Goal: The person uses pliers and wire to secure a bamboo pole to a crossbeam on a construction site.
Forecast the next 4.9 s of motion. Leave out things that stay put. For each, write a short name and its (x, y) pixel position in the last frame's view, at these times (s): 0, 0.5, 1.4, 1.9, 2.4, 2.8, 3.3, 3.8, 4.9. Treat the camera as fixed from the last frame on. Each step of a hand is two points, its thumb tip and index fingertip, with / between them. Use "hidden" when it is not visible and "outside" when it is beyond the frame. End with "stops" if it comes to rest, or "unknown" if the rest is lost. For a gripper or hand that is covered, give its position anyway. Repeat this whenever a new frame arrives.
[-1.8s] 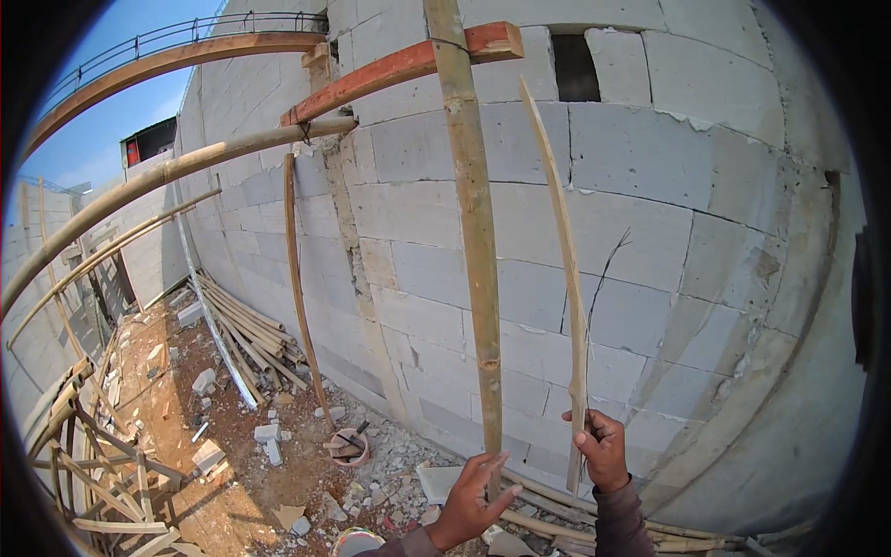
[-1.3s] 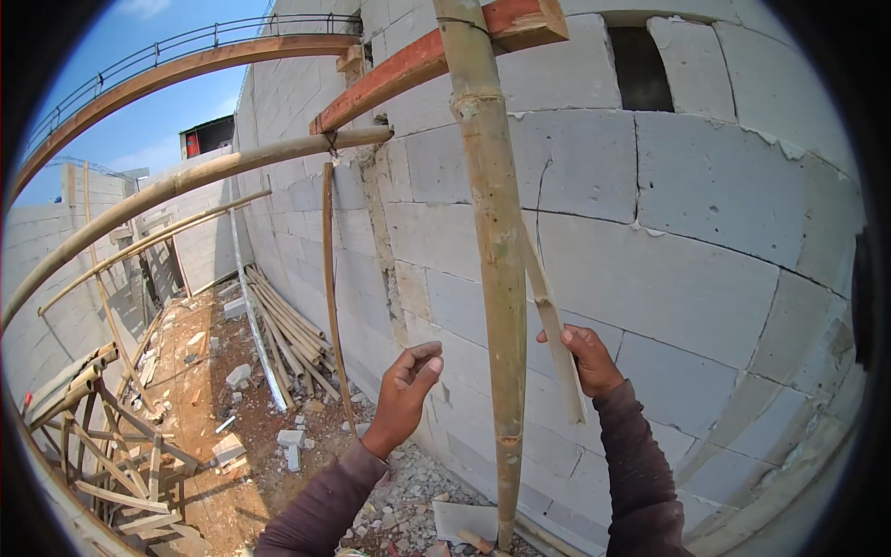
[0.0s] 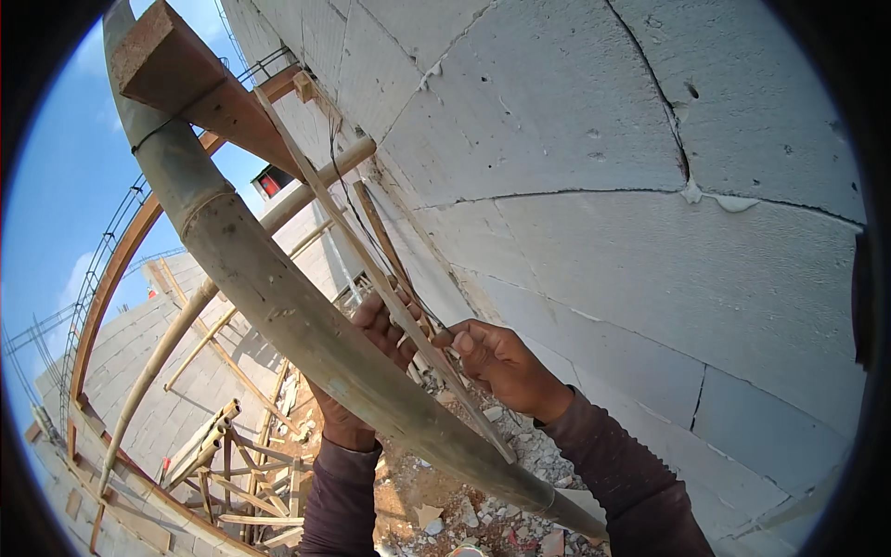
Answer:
split bamboo slat: (383, 290) (379, 282) (393, 301) (409, 332) (407, 306) (410, 276) (413, 258) (503, 458) (368, 270)
thin tie wire: (393, 272) (422, 283) (429, 298) (491, 334) (509, 331) (580, 401) (596, 413) (572, 402) (600, 483)
left hand: (312, 334)/(386, 280) (381, 308)/(401, 287) (390, 320)/(410, 302) (369, 305)/(406, 301) (369, 289)/(409, 288) (426, 295)/(450, 280) (409, 270)/(459, 251) (401, 295)/(431, 277) (390, 289)/(430, 287)
right hand: (458, 335)/(438, 347) (465, 403)/(462, 400) (477, 400)/(473, 415) (567, 380)/(558, 384) (584, 401)/(575, 401) (598, 428)/(590, 426) (610, 434)/(605, 431) (620, 449)/(618, 445) (484, 481)/(536, 437)

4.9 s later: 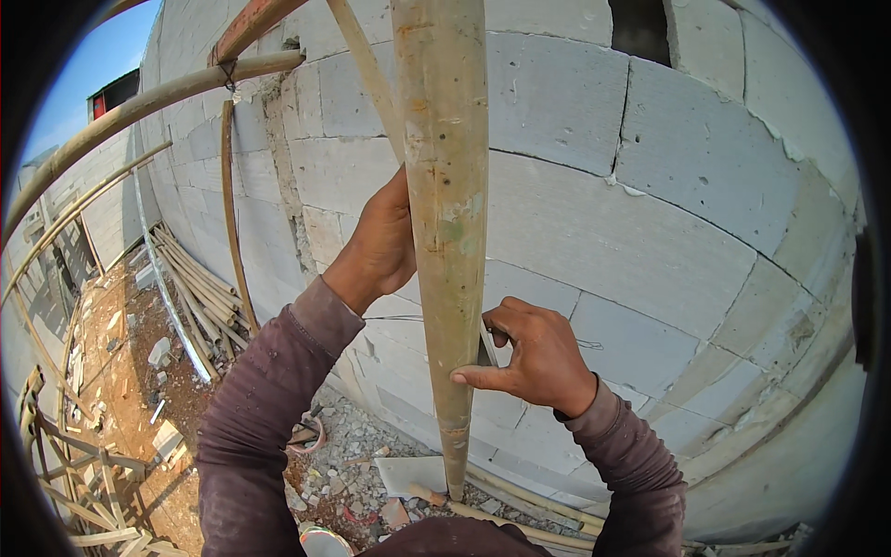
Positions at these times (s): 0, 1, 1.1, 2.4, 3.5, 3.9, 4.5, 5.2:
split bamboo slat: (397, 139) (414, 168) (414, 167) (490, 315) (358, 224) (367, 224) (336, 315) (509, 324)
thin tie wire: (578, 343) (412, 404) (412, 404) (368, 369) (395, 326) (408, 350) (387, 375) hidden
left hand: (422, 163)/(460, 175) (421, 354)/(424, 324) (422, 357)/(424, 324) (444, 197)/(462, 186) (386, 337)/(390, 335) (390, 365)/(390, 362) (371, 390)/(373, 389) (498, 437)/(486, 402)
right hand: (460, 381)/(494, 333) (465, 381)/(499, 340) (464, 382)/(499, 341) (495, 294)/(486, 302) (480, 383)/(508, 333) (452, 381)/(475, 352) (473, 348)/(495, 311) (473, 364)/(493, 332)

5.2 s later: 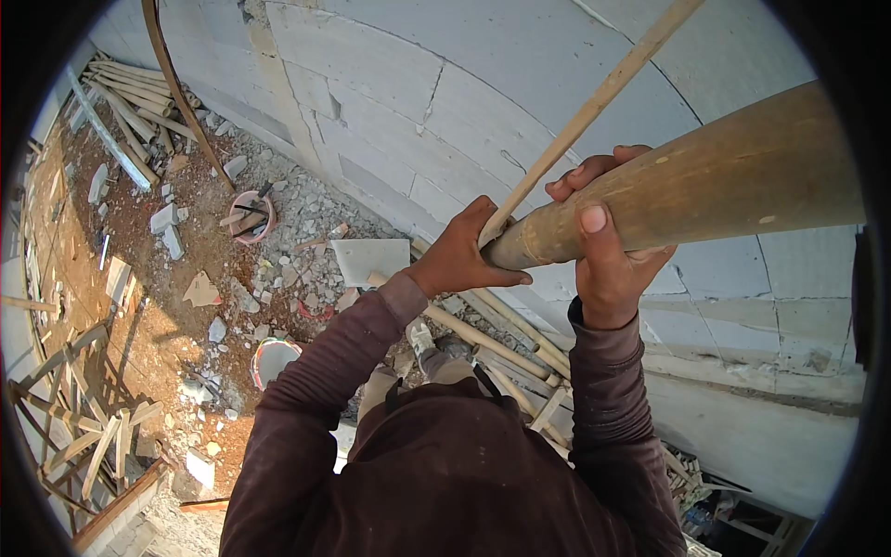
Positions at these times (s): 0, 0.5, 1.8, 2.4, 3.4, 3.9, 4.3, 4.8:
split bamboo slat: (582, 120) (598, 101) (521, 82) outside hidden hidden hidden hidden
thin tie wire: hidden hidden (433, 169) hidden (365, 314) (744, 414) (786, 366) (749, 243)
left hand: (525, 280)/(514, 218) (519, 265)/(501, 218) (468, 244)/(451, 218) (386, 237)/(393, 232) (69, 322)/(136, 244) unknown
right hand: (578, 197)/(614, 145) (576, 193)/(616, 131) (778, 132)/(758, 72) (500, 445)/(681, 391) (399, 320)/(380, 327) (744, 418)/(702, 401) (786, 384)/(767, 355) (773, 289)/(759, 275)

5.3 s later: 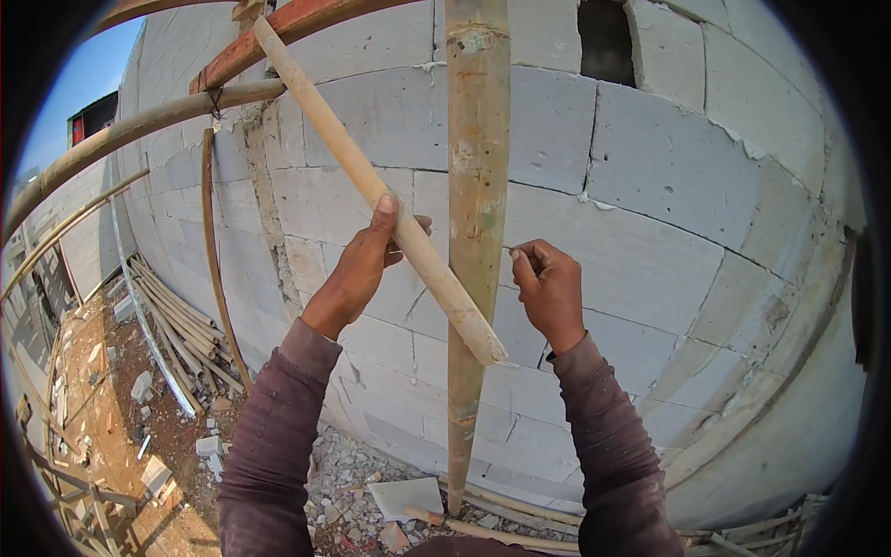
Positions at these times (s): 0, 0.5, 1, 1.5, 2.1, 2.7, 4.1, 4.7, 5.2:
split bamboo slat: (380, 198) (381, 200) (379, 200) (383, 191) (374, 174) (381, 187) (406, 195) (397, 171) (397, 174)
thin tie wire: (507, 249) (417, 326) (375, 322) (488, 276) (465, 283) (466, 282) (465, 303) (469, 293) (444, 285)
left hand: (377, 195)/(418, 217) (384, 191)/(436, 260) (396, 193)/(432, 259) (404, 198)/(443, 257) (429, 238)/(455, 256) (416, 223)/(502, 236) (456, 229)/(502, 247) (464, 234)/(497, 263) (467, 224)/(497, 258)
right hand: (528, 250)/(527, 258) (513, 281)/(501, 284) (480, 359)/(463, 288) (398, 324)/(427, 325) (406, 333)/(425, 330) (414, 322)/(413, 317) (514, 304)/(508, 294) (489, 307)/(515, 340) (507, 327)/(493, 300)

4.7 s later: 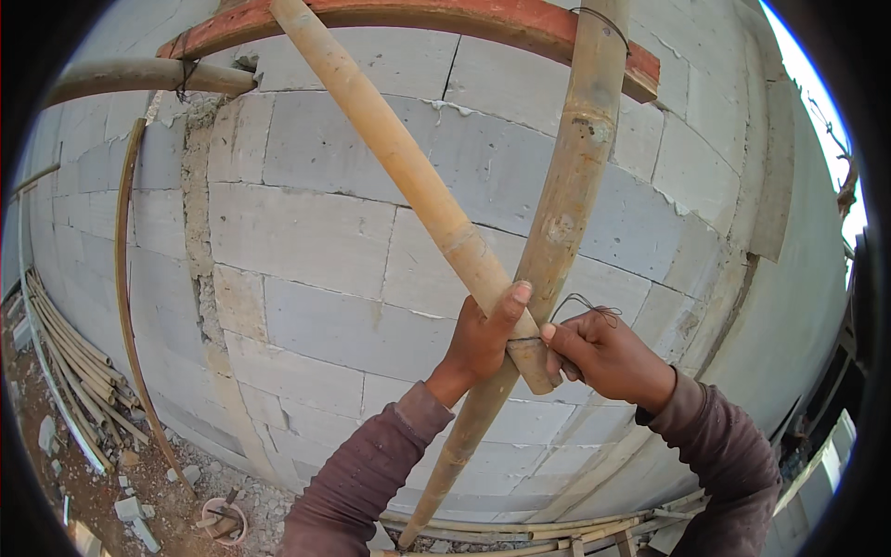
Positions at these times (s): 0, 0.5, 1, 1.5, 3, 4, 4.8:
split bamboo slat: (436, 209) (432, 212) (440, 229) (433, 205) (438, 193) (417, 247) hidden
left hand: (520, 280)/(528, 303) (513, 270)/(519, 298) (512, 272)/(523, 294) (510, 269)/(514, 289) (509, 269)/(525, 265) (487, 278)/(496, 264) outside
right hand: (544, 341)/(558, 365) (564, 355)/(562, 335) (556, 324)/(554, 320) (546, 347)/(561, 346) (540, 354)/(531, 361) (549, 366)/(539, 361) outside/(470, 556)

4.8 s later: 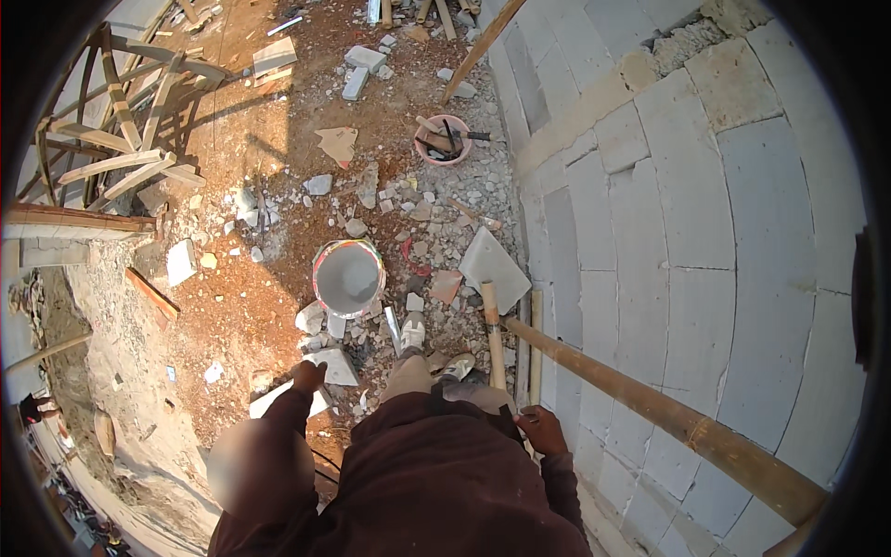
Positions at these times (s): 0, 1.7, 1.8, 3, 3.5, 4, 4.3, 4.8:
black-handled pliers: hidden (443, 162) (440, 161) hidden (635, 223) (624, 426) (607, 446) (635, 496)
left hand: (327, 361)/(313, 370) (367, 223)/(369, 237) (367, 220)/(368, 233) (514, 52)/(516, 59) (770, 117)/(782, 153) unknown
right hand: (514, 418)/(522, 414) (450, 158)/(443, 161) (451, 155)/(442, 158) (498, 72)/(508, 75) (592, 184)/(589, 184) (594, 391)/(593, 382) (580, 414)/(588, 408) (611, 465)/(628, 472)

